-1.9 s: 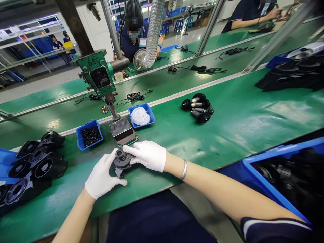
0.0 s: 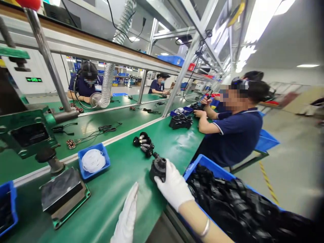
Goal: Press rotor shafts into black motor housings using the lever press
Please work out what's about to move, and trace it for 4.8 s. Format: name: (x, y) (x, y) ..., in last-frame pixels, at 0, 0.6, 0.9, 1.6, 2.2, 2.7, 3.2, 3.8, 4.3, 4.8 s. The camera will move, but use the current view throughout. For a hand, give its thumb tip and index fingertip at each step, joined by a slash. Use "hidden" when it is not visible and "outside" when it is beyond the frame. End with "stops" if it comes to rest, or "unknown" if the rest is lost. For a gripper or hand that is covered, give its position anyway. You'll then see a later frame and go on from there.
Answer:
assembled black motor housing with cover: (158, 169) (170, 125) (170, 125) (170, 125) (170, 125) (170, 125) (170, 125) hidden hidden hidden
rotor shaft with black impeller: (147, 151) (147, 151) (145, 147) (112, 199) (89, 208) (87, 211) (88, 216) (85, 221) (86, 224) (83, 223)
left hand: (129, 200)/(134, 185) (131, 199)/(138, 187) (132, 198)/(139, 187) (109, 207)/(110, 198) (83, 222)/(84, 209) (82, 224)/(83, 213) (82, 229)/(82, 229) (54, 174)/(44, 162) unknown
right hand: (158, 176)/(164, 159) (158, 144)/(159, 139) (140, 154)/(141, 150) (104, 179)/(97, 183) (91, 193)/(84, 195) (91, 209)/(88, 201) (96, 223)/(86, 215) (99, 219)/(92, 210) stops

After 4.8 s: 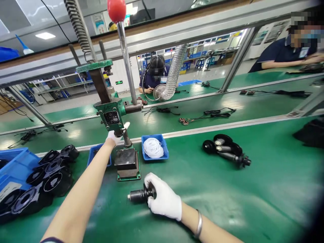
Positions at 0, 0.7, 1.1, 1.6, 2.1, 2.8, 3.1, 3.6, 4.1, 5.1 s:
rotor shaft with black impeller: (142, 195) (142, 194) (142, 193) (141, 193) (141, 194) (145, 183) (155, 169) (160, 169) (166, 162) (146, 184)
small black rubber cap: hidden hidden hidden hidden hidden (102, 160) (144, 184) (152, 188) (161, 193) (133, 181)
left hand: (130, 130)/(128, 129) (133, 168)/(133, 146) unknown
right hand: (154, 200)/(149, 189) (154, 198)/(149, 187) (154, 198)/(149, 187) (152, 196)/(148, 187) (151, 196)/(149, 188) (151, 187)/(152, 177) (160, 176)/(165, 168) (165, 177)/(168, 168) (169, 169)/(173, 162) (159, 194)/(156, 184)

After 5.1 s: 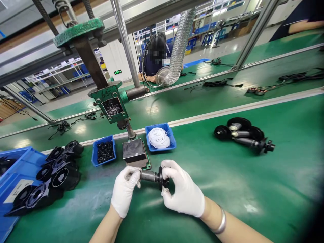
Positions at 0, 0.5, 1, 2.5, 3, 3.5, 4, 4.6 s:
rotor shaft with black impeller: (153, 177) (156, 174) hidden (149, 212) (152, 225) (143, 228) (143, 197) (144, 194)
small black rubber cap: (139, 175) (142, 171) hidden (131, 208) hidden hidden hidden hidden
black motor housing: hidden hidden hidden (113, 212) (128, 225) (128, 225) (142, 206) (144, 202)
left hand: (139, 169)/(141, 171) (142, 172)/(138, 157) (109, 178)/(105, 162) (94, 194)/(104, 190) (120, 223)/(126, 209) (121, 199)/(130, 194) (148, 237)/(135, 171) (150, 224)/(134, 170)

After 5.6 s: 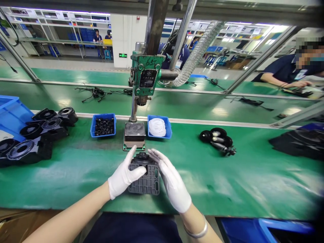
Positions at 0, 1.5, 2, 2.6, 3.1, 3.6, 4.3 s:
rotor shaft with black impeller: (142, 156) (168, 164) (155, 161) (153, 162) stops
black motor housing: (144, 177) (166, 170) (154, 165) (154, 167) (151, 167) stops
right hand: (160, 162)/(152, 151) (160, 185)/(160, 170) (171, 166)/(165, 156) (185, 142)/(178, 142) (159, 124)/(159, 122) stops

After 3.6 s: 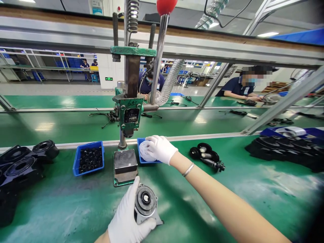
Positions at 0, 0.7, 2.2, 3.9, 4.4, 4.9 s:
rotor shaft with black impeller: (146, 198) (146, 198) (146, 199) (141, 200) (138, 198) (135, 196)
black motor housing: (146, 205) (146, 205) (147, 212) (141, 209) (138, 207) (136, 205)
thin white sealing ring: hidden (147, 145) (144, 190) hidden hidden hidden
left hand: (148, 221)/(136, 179) (148, 220)/(136, 179) (136, 199)/(141, 194) (149, 216)/(136, 178) unknown
right hand: (148, 151)/(147, 146) (149, 149)/(148, 147) (152, 192)/(147, 191) outside unknown

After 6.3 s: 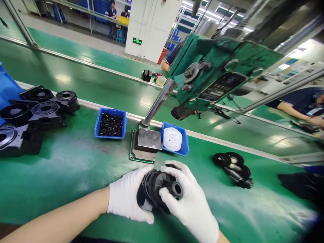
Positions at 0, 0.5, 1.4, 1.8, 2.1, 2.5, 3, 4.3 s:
black motor housing: (147, 192) (146, 192) (150, 198) (157, 150) (160, 141) (159, 139) (155, 141) (140, 193)
black round pump cover with nozzle: (166, 190) (161, 187) (160, 187) (161, 137) (163, 130) (162, 128) (158, 130) (143, 181)
metal press lever with red knob: outside outside outside outside hidden hidden hidden (295, 20)
left hand: (152, 224)/(158, 170) (154, 221)/(158, 175) (148, 205)/(166, 178) (158, 159)/(163, 125) (162, 147)/(164, 118) (164, 147)/(162, 117) (161, 146)/(158, 116) (125, 214)/(142, 167)
right hand: (165, 185)/(164, 172) (157, 185)/(158, 169) (153, 189)/(161, 156) unknown

